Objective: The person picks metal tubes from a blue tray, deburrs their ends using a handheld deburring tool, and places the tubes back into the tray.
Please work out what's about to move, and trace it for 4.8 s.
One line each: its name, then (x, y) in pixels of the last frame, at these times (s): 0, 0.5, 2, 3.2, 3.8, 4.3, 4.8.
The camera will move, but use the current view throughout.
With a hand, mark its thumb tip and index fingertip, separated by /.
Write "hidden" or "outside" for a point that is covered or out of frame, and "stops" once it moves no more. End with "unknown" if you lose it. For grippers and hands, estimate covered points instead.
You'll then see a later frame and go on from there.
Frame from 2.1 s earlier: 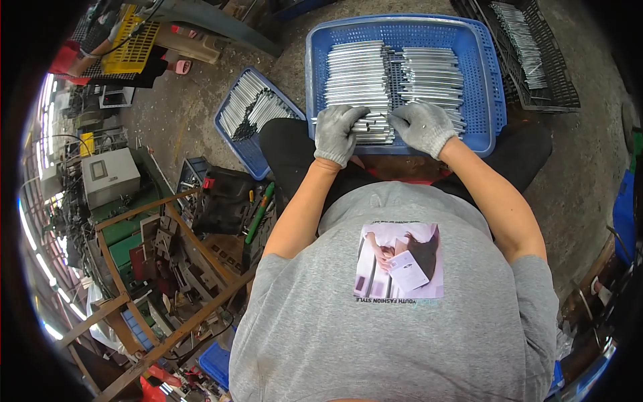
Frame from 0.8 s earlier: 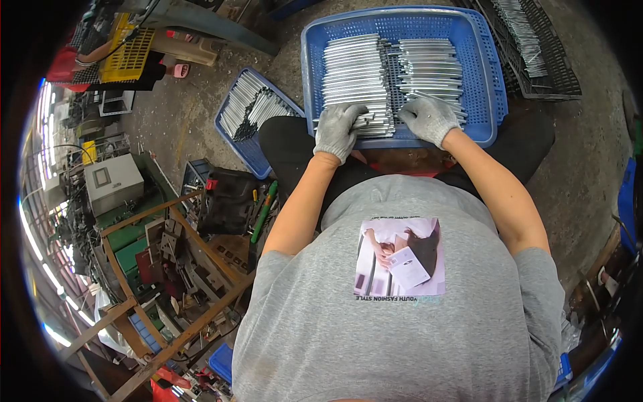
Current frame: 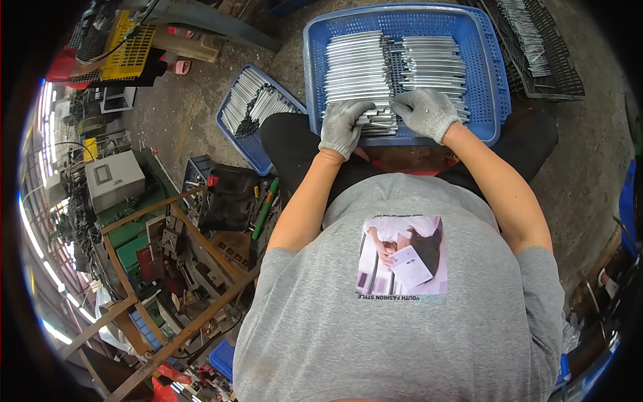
blue deburring tool: (400, 105) (395, 108) (401, 120) (397, 119) (486, 114) (495, 128) (447, 141)
bunch of silver metal tubes: (352, 115) (350, 121) (356, 122) (352, 126) (437, 98) (443, 110) (439, 118)
left hand: (366, 113)/(372, 104) (353, 123)/(369, 111) (364, 124)/(369, 114) (357, 124)/(368, 117) (429, 99)/(434, 95) (444, 117)/(447, 99) (374, 135)/(369, 124)
right hand: (394, 106)/(399, 110) (390, 112)/(397, 115) (398, 123)/(404, 127) (392, 123)/(398, 126) (486, 117)/(482, 114) (494, 130)/(492, 127) (444, 141)/(446, 135)

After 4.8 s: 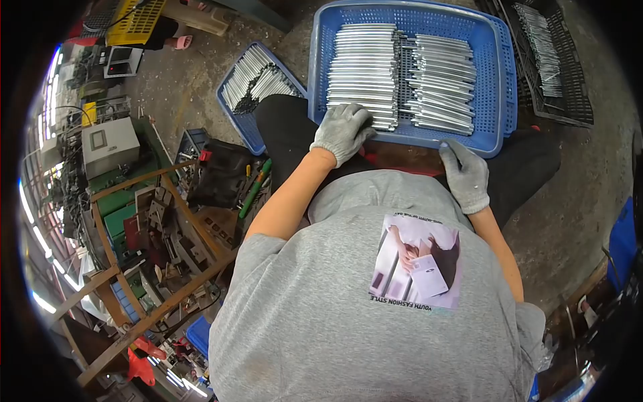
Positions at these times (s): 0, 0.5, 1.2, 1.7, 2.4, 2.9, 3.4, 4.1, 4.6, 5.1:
blue deburring tool: (446, 146) (414, 146) (409, 144) (406, 155) (408, 156) (413, 158) (414, 168) (408, 168) stops
bunch of silver metal tubes: hidden (361, 126) (361, 130) (364, 144) (363, 150) (363, 153) (367, 171) stops
left hand: (372, 129)/(368, 117) (372, 131)/(368, 121) (368, 135)/(371, 130) (374, 151)/(377, 142) (369, 156)/(377, 150) (372, 158)/(378, 150) (379, 170)/(380, 166) (381, 177)/(380, 172) stops
right hand: (443, 146)/(446, 140) (410, 148)/(415, 145) (407, 149)/(412, 148) (404, 159)/(411, 159) (407, 159)/(410, 161) (412, 162)/(416, 159) (416, 173)/(420, 171) (411, 170)/(414, 169) (410, 171)/(412, 171) (410, 177)/(410, 178)

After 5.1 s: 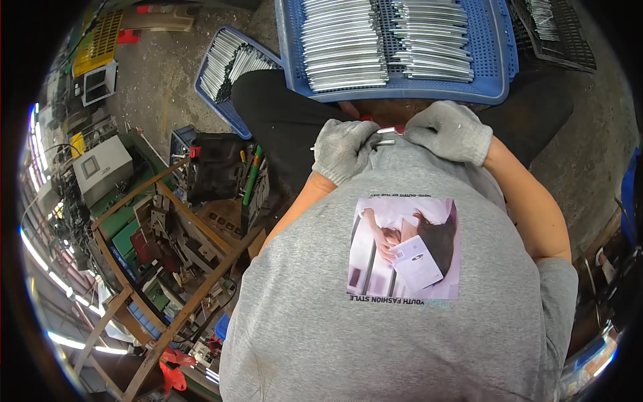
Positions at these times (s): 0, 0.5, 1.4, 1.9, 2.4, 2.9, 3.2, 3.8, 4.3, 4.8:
blue deburring tool: (409, 127) (419, 114) (407, 98) (402, 111) (401, 117) (401, 110) (417, 69) (405, 68) (400, 84) (398, 93)
bunch of silver metal tubes: (360, 139) (349, 82) (348, 100) (350, 111) (351, 117) (352, 113) (351, 82) (355, 82) (348, 85) (345, 95)
left hand: (377, 136)/(375, 132) (365, 85)/(363, 70) (356, 105)/(366, 89) (366, 114)/(375, 98) (379, 120)/(377, 101) (375, 115)/(375, 100) (358, 84)/(367, 68) (370, 78)/(372, 65) (359, 86)/(370, 72) (356, 95)/(368, 84)
right hand: (412, 134)/(412, 135) (418, 115)/(419, 116) (405, 105)/(409, 99) (403, 117)/(409, 114) (401, 121)/(405, 121) (401, 109)/(399, 112) (413, 69)/(419, 72) (404, 72)/(409, 72) (401, 89)/(407, 90) (397, 95)/(402, 94)

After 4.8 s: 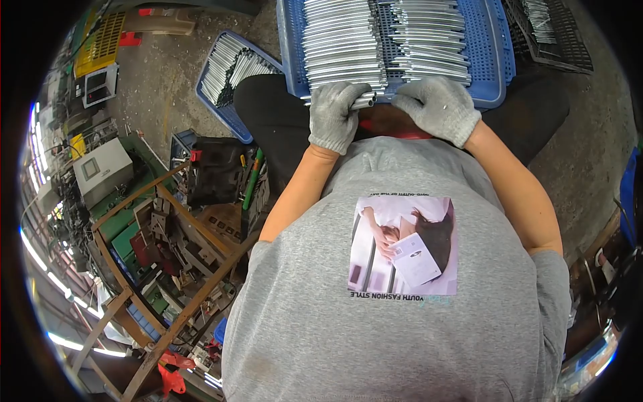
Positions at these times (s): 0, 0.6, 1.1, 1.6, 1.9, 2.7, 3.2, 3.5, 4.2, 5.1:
blue deburring tool: (397, 97) (407, 83) (412, 90) (404, 95) (405, 93) (402, 99) (407, 89) (415, 93) (404, 95) (397, 101)
bunch of silver metal tubes: (346, 99) (336, 86) (339, 82) (343, 97) (346, 104) (344, 110) (338, 94) (339, 81) (339, 96) (341, 113)
left hand: (356, 100)/(367, 89) (348, 87)/(355, 74) (349, 83)/(357, 73) (352, 108)/(364, 86) (355, 109)/(366, 93) (356, 111)/(366, 93) (345, 97)/(356, 83) (351, 83)/(352, 72) (342, 97)/(353, 82) (347, 112)/(358, 97)
right hand: (396, 100)/(401, 99) (402, 86)/(403, 88) (407, 92)/(414, 97) (402, 97)/(407, 97) (403, 100)/(406, 94) (402, 101)/(403, 101) (401, 93)/(404, 93) (413, 94)/(418, 98) (404, 101)/(408, 98) (395, 103)/(400, 103)

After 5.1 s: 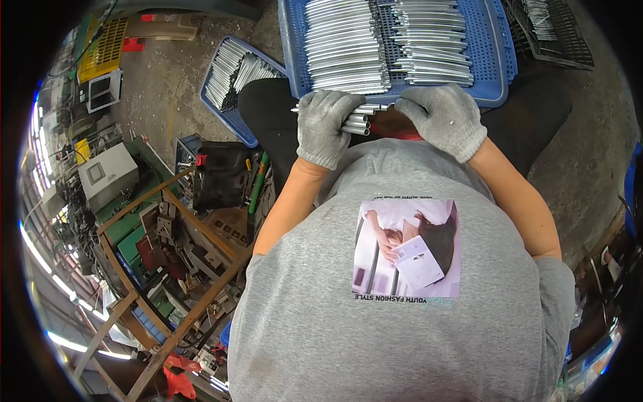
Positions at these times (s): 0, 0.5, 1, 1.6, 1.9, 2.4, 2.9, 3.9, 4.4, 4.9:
blue deburring tool: (400, 103) (399, 103) (400, 111) (515, 133) (582, 167) hidden hidden hidden hidden hidden
bunch of silver metal tubes: (345, 116) (344, 115) (345, 114) (443, 68) (447, 70) (436, 75) (436, 75) (436, 75) (436, 75) hidden
left hand: (351, 114)/(361, 99) (354, 113)/(362, 101) (360, 111)/(363, 100) (442, 70)/(447, 60) (458, 77)/(459, 60) unknown
right hand: (398, 105)/(403, 104) (400, 104)/(403, 104) (399, 114)/(403, 115) (497, 130)/(499, 121) (561, 143)/(564, 126) unknown

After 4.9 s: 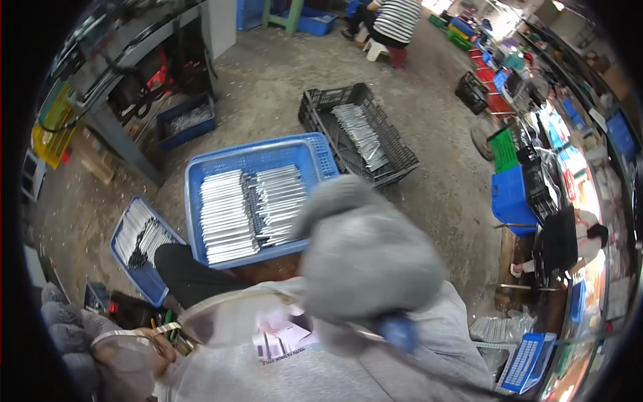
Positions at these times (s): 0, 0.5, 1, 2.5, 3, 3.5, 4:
blue deburring tool: (396, 332) (349, 211) (359, 202) hidden (276, 216) (334, 222) (332, 217)
thin-framed eyeglasses: (186, 330) (278, 243) (315, 227) hidden hidden (308, 212) (308, 212)
left hand: (102, 341)/(95, 325) (251, 236)/(251, 232) (311, 219)/(310, 225) (229, 246)/(229, 240) (235, 252)/(233, 244) (238, 257)/(234, 249) (237, 257)/(234, 251)
right hand: (301, 325)/(312, 315) (324, 212)/(324, 214) (351, 209)/(353, 211) (208, 203)/(205, 197) (274, 223)/(277, 215) (340, 220)/(331, 221) (338, 218)/(331, 216)

